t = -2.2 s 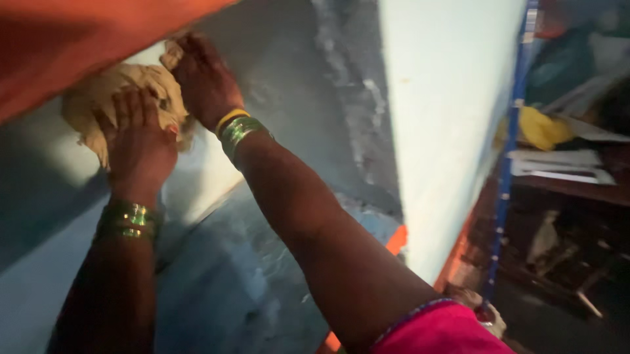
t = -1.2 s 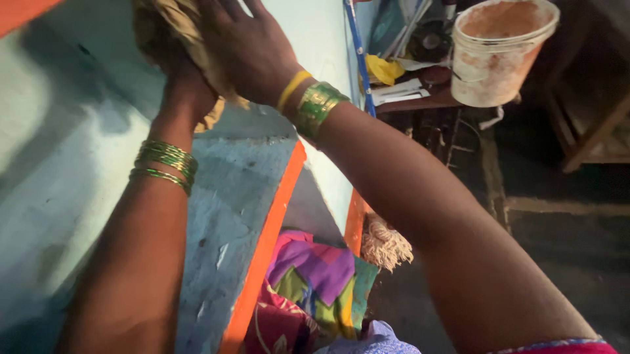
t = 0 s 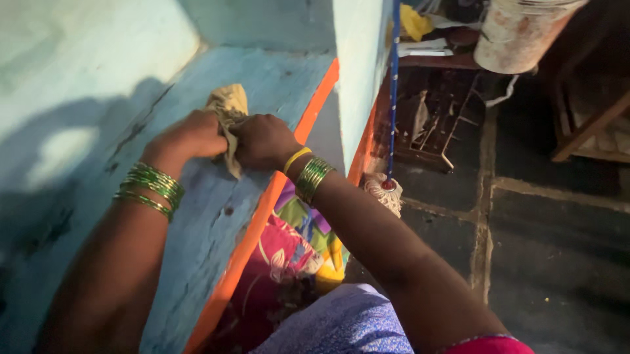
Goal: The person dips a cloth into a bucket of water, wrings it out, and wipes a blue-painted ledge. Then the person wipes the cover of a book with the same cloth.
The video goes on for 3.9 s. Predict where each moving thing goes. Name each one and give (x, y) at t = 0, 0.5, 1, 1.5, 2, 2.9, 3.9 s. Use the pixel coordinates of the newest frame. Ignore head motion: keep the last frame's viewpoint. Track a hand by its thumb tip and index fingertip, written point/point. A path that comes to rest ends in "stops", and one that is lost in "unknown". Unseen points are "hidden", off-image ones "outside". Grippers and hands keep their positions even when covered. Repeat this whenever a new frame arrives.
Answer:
tan cloth: (228, 118) (183, 217) (147, 250) (138, 277) outside (224, 251) (238, 175)
left hand: (225, 141)/(219, 133) (189, 219)/(182, 211) (81, 243)/(67, 229) (128, 310)/(125, 302) outside (203, 277)/(204, 286) (219, 194)/(199, 154)
right hand: (239, 151)/(239, 143) (199, 230)/(201, 221) (222, 162)/(218, 134) (165, 273)/(154, 251) outside/(116, 335) (258, 242)/(258, 230) (237, 189)/(235, 156)

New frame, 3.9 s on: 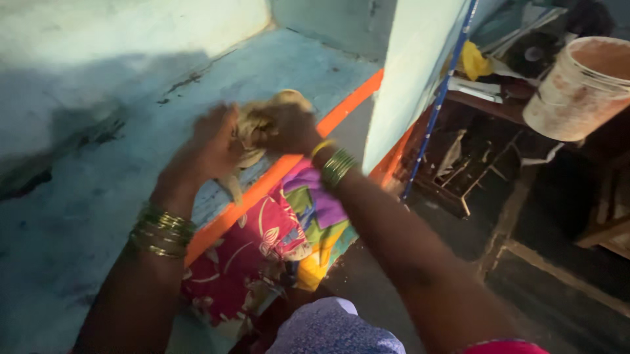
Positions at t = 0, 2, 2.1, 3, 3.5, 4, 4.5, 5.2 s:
tan cloth: (254, 130) (188, 112) (199, 102) (228, 83) (230, 73) (288, 66) (338, 92) (337, 152)
left hand: (235, 140)/(229, 100) (192, 145)/(195, 144) (184, 118)/(194, 117) (216, 110)/(211, 106) (230, 101)/(230, 96) (300, 95)/(304, 88) (337, 129)/(339, 119) (302, 180)/(298, 177)
right hand: (251, 142)/(255, 115) (207, 124)/(194, 109) (216, 108)/(206, 90) (230, 97)/(229, 75) (238, 85)/(241, 77) (310, 90)/(315, 80) (349, 129)/(355, 108) (323, 189)/(336, 171)

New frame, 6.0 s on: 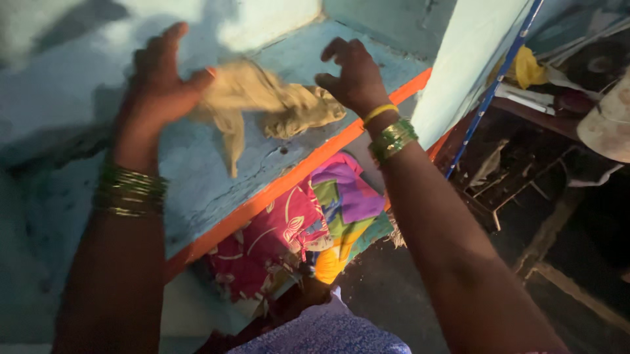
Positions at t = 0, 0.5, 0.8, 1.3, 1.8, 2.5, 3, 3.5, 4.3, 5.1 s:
tan cloth: (254, 98) (291, 116) (209, 136) (139, 176) (136, 140) (150, 165) (138, 201) (129, 230) (175, 155) (143, 119)
left hand: (207, 77)/(179, 35) (261, 143)/(265, 120) (183, 165)/(182, 160) (130, 221)/(125, 221) (108, 106)/(79, 67) (156, 142)/(143, 142) (131, 173)/(113, 182) (113, 218)/(99, 210) (162, 172)/(154, 164) (152, 125)/(131, 119)
right hand: (317, 79)/(327, 57) (297, 136)/(301, 129) (219, 161)/(214, 147) (166, 196)/(157, 183) (190, 111)/(185, 80) (151, 157)/(147, 132) (131, 184)/(129, 176) (140, 219)/(145, 202) (212, 153)/(212, 134) (177, 147)/(161, 122)

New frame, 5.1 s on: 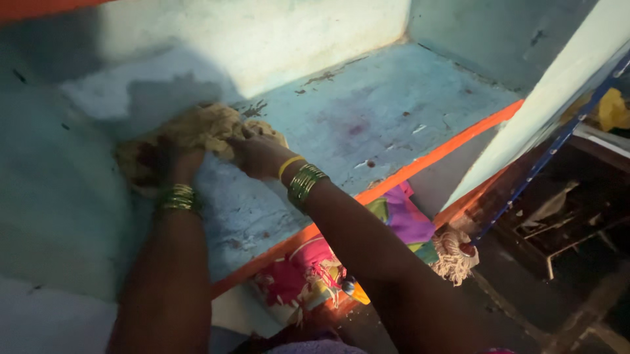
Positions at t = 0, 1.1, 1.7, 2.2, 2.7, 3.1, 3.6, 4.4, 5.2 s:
tan cloth: (202, 133) (246, 218) (245, 203) (295, 197) (356, 195) (380, 209) (413, 266) (502, 329) outside
left hand: (209, 139)/(184, 131) (219, 259)/(199, 267) (250, 225)/(227, 206) (299, 224)/(284, 203) (361, 218)/(340, 198) (395, 235)/(390, 205) (411, 277)/(405, 261) (474, 332)/(480, 302) outside
right hand: (238, 165)/(222, 137) (313, 212)/(303, 207) (277, 217)/(278, 193) (328, 221)/(330, 196) (385, 219)/(401, 197) (411, 243)/(425, 226) (448, 265)/(448, 246) (516, 322)/(507, 296) outside

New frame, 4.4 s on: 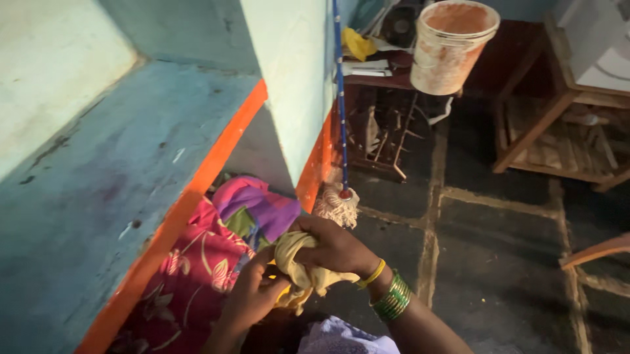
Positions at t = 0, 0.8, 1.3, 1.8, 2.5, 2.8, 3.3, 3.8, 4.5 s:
tan cloth: (300, 265) (453, 276) (520, 272) (611, 290) outside outside outside outside outside
left hand: (289, 277)/(289, 250) (445, 271)/(452, 262) (485, 258)/(483, 247) (559, 269)/(564, 247) outside outside outside outside outside
right hand: (297, 258)/(288, 240) (455, 272)/(452, 249) (553, 274)/(545, 258) outside outside outside outside outside outside

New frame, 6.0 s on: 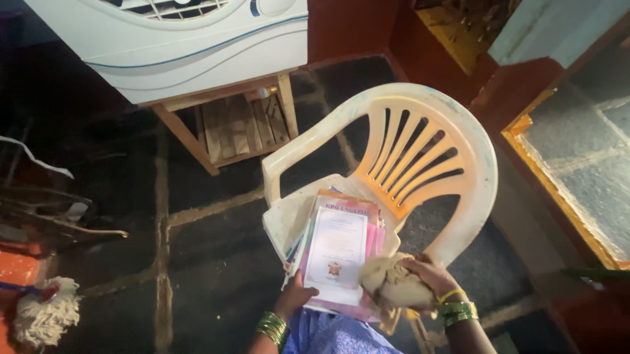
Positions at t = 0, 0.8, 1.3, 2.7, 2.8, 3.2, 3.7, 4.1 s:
tan cloth: (396, 285) (380, 328) (420, 267) (371, 297) (368, 298) (359, 295) (338, 261) (281, 244)
pink folder with white card: (340, 259) (354, 259) (388, 200) (389, 211) stops
book with colourful cover: (340, 241) (340, 241) (340, 241) (326, 262) (325, 261) (325, 259) (303, 238) (269, 262)
left hand: (318, 294)/(301, 269) (325, 281)/(329, 264) (347, 240)/(344, 217) (291, 274)/(285, 266) (292, 273)/(284, 264) (306, 268)/(301, 252) (295, 262)/(295, 226) (278, 284)/(273, 244)
right hand: (401, 263)/(398, 267) (374, 299)/(372, 303) (419, 241)/(415, 237) (356, 280)/(365, 278) (355, 282)/(364, 280) (352, 284)/(363, 282) (371, 256)/(348, 231) (276, 288)/(268, 268)

